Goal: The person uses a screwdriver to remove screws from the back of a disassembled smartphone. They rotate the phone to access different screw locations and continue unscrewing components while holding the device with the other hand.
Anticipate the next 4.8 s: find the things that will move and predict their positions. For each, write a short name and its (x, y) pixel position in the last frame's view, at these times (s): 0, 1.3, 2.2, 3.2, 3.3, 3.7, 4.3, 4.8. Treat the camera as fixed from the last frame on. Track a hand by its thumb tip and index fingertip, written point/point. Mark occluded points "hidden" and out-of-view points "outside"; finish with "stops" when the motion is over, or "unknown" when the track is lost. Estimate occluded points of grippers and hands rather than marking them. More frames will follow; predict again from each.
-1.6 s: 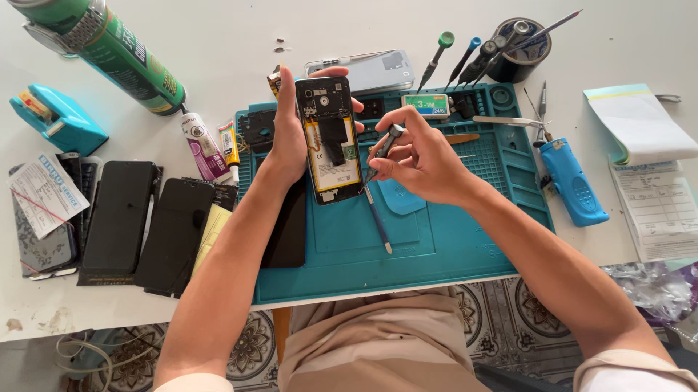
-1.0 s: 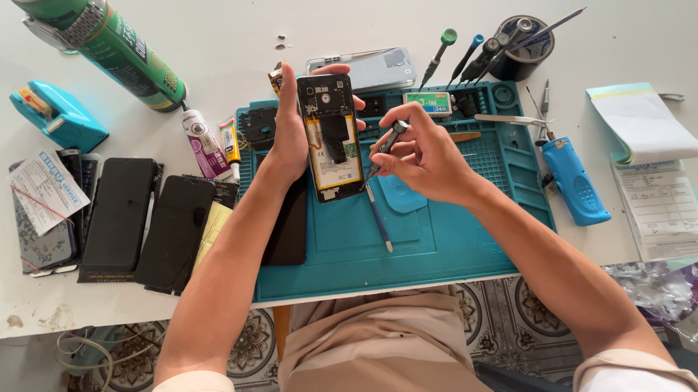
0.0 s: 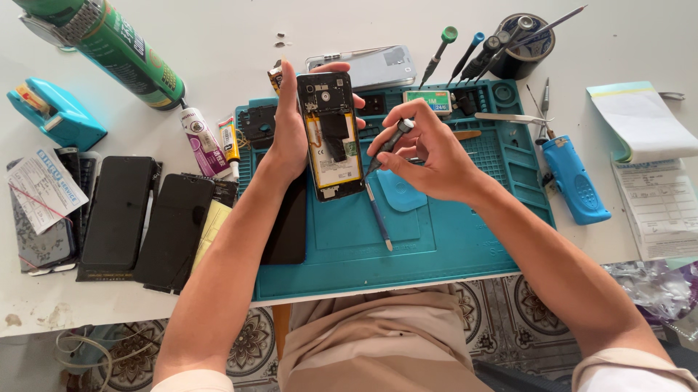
gray precision screwdriver: (386, 148) (390, 154) (423, 132) (416, 136) (416, 136) (415, 136) (406, 145) (406, 145)
left hand: (281, 63)/(347, 67) (282, 63)/(347, 66) (254, 63)/(324, 50) (257, 69)/(325, 57) (255, 68)/(325, 56) (256, 69)/(325, 56) (266, 66)/(323, 59) (271, 66)/(322, 60)
right hand: (381, 157)/(388, 126) (397, 166)/(387, 132) (418, 135)/(435, 100) (410, 140)/(420, 104) (410, 140)/(419, 105) (407, 140)/(419, 107) (392, 153)/(386, 126) (390, 155)/(384, 130)

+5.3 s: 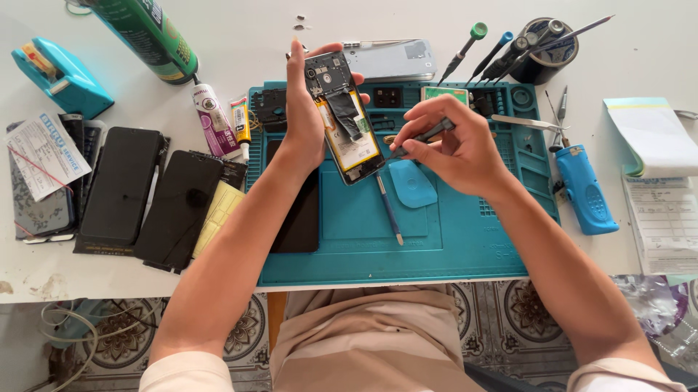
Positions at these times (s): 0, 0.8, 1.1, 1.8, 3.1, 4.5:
opened black smartphone with exposed battery: (344, 118) (336, 114) (337, 115) (335, 113) (335, 115) (329, 115)
gray precision screwdriver: (420, 138) (424, 133) (426, 132) (427, 129) (424, 140) (403, 142)
left hand: (291, 46)/(342, 46) (270, 44)/(337, 41) (273, 43)/(341, 41) (266, 44)/(337, 39) (270, 44)/(337, 45) (293, 34)/(341, 47)
right hand: (408, 142)/(409, 117) (416, 133)/(419, 108) (417, 132)/(421, 106) (419, 129)/(427, 101) (414, 143)/(416, 119) (395, 136)/(403, 142)

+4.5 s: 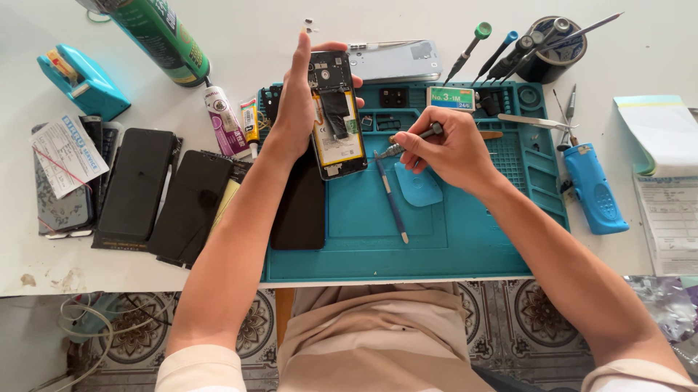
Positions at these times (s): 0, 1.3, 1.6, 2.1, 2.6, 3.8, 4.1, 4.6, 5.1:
gray precision screwdriver: (409, 142) (409, 146) (403, 159) (409, 161) (414, 162) (402, 168) (398, 169) (404, 168) (510, 165)
right hand: (401, 136)/(409, 142) (397, 143)/(408, 144) (399, 171)/(398, 156) (395, 171)/(410, 157) (392, 168)/(411, 161) (389, 183)/(397, 153) (390, 188)/(386, 161) (396, 178)/(397, 163) (496, 174)/(502, 158)

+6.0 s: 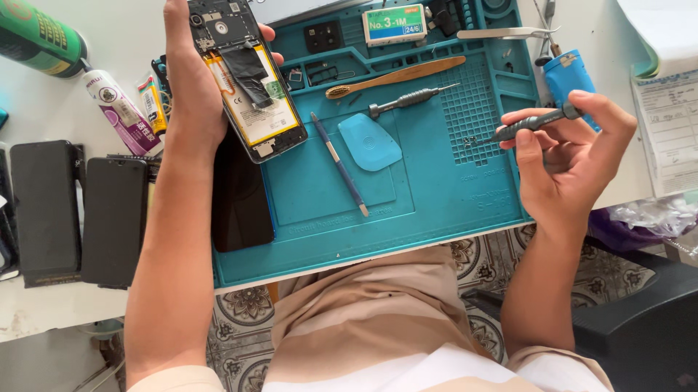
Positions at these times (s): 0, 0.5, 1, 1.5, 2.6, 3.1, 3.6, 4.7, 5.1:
opened black smartphone with exposed battery: (248, 78) (250, 78) (349, 177) (365, 186) (352, 178) (356, 182) (356, 182) (339, 125) (340, 124)
gray precision screwdriver: (526, 125) (530, 124) (500, 129) (500, 135) (476, 145) (478, 144) (475, 130) (398, 232) (396, 228)
left hand: outside/(246, 17) outside/(251, 19) (358, 79)/(418, 104) (420, 111)/(429, 173) (379, 83)/(405, 153) (388, 83)/(421, 134) (388, 83)/(420, 131) (299, 41)/(363, 38) (302, 43)/(365, 37)
right hand: (519, 127)/(573, 110) (527, 129)/(583, 107) (503, 136)/(505, 131) (493, 148)/(494, 147) (465, 147)/(516, 121) (465, 144)/(518, 122) (466, 132)/(512, 111) (399, 233)/(446, 235) (395, 232)/(441, 231)

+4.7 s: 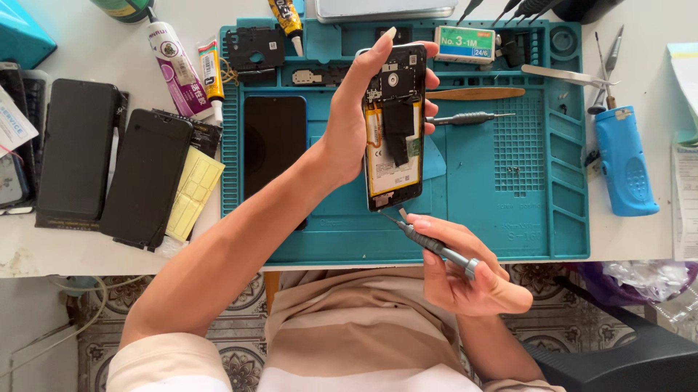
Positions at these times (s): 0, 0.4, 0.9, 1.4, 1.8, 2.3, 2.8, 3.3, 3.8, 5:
opened black smartphone with exposed battery: (394, 128) (394, 128) (396, 130) (396, 129) (400, 133) (423, 160) (422, 157) stops
gray precision screwdriver: (433, 245) (431, 241) (429, 238) (430, 238) (470, 210) (564, 164) (555, 165) (547, 167) (548, 169) (543, 165)
left hand: (383, 38)/(435, 50) (385, 42)/(436, 50) (389, 43)/(437, 50) (390, 44)/(437, 50) (391, 44)/(436, 40) (447, 89)/(467, 87) (470, 164)/(476, 142) (468, 159)/(473, 146) (469, 156)/(466, 146) (466, 152)/(466, 138)
right hand: (429, 246)/(489, 257) (425, 244)/(480, 252) (424, 241)/(476, 250) (424, 241)/(479, 250) (466, 215)/(518, 207) (575, 185)/(563, 159) (563, 179)/(553, 157) (546, 185)/(578, 173) (548, 184)/(589, 177) (537, 185)/(589, 172)

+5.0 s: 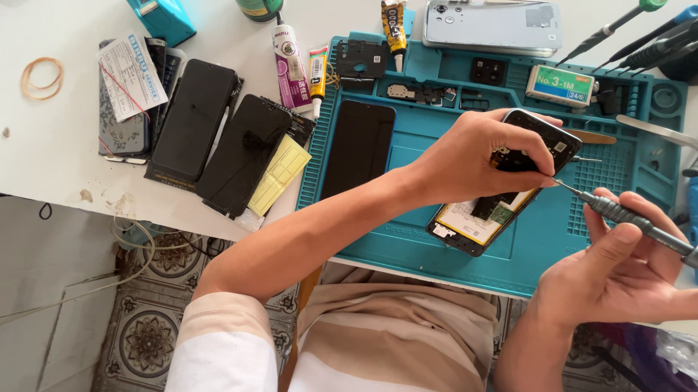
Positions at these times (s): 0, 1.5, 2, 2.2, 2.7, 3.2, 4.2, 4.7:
opened black smartphone with exposed battery: (503, 183) (501, 184) (501, 184) (501, 184) (498, 184) (499, 184) (496, 184) (485, 184)
gray precision screwdriver: (626, 217) (623, 217) (624, 222) (625, 225) (606, 222) (612, 222) (611, 217) (641, 242)
left hand: (546, 188)/(549, 175) (544, 189)/(541, 175) (545, 192)/(544, 175) (545, 191)/(539, 177) (543, 169)/(535, 168) (548, 174)/(538, 171) (543, 154)/(544, 158) (523, 103)/(533, 116)
right hand: (617, 235)/(676, 235) (615, 235)/outside (618, 230)/outside (626, 229)/outside (612, 228)/(679, 262) (616, 228)/(682, 262) (616, 223)/(682, 256) (657, 255)/outside

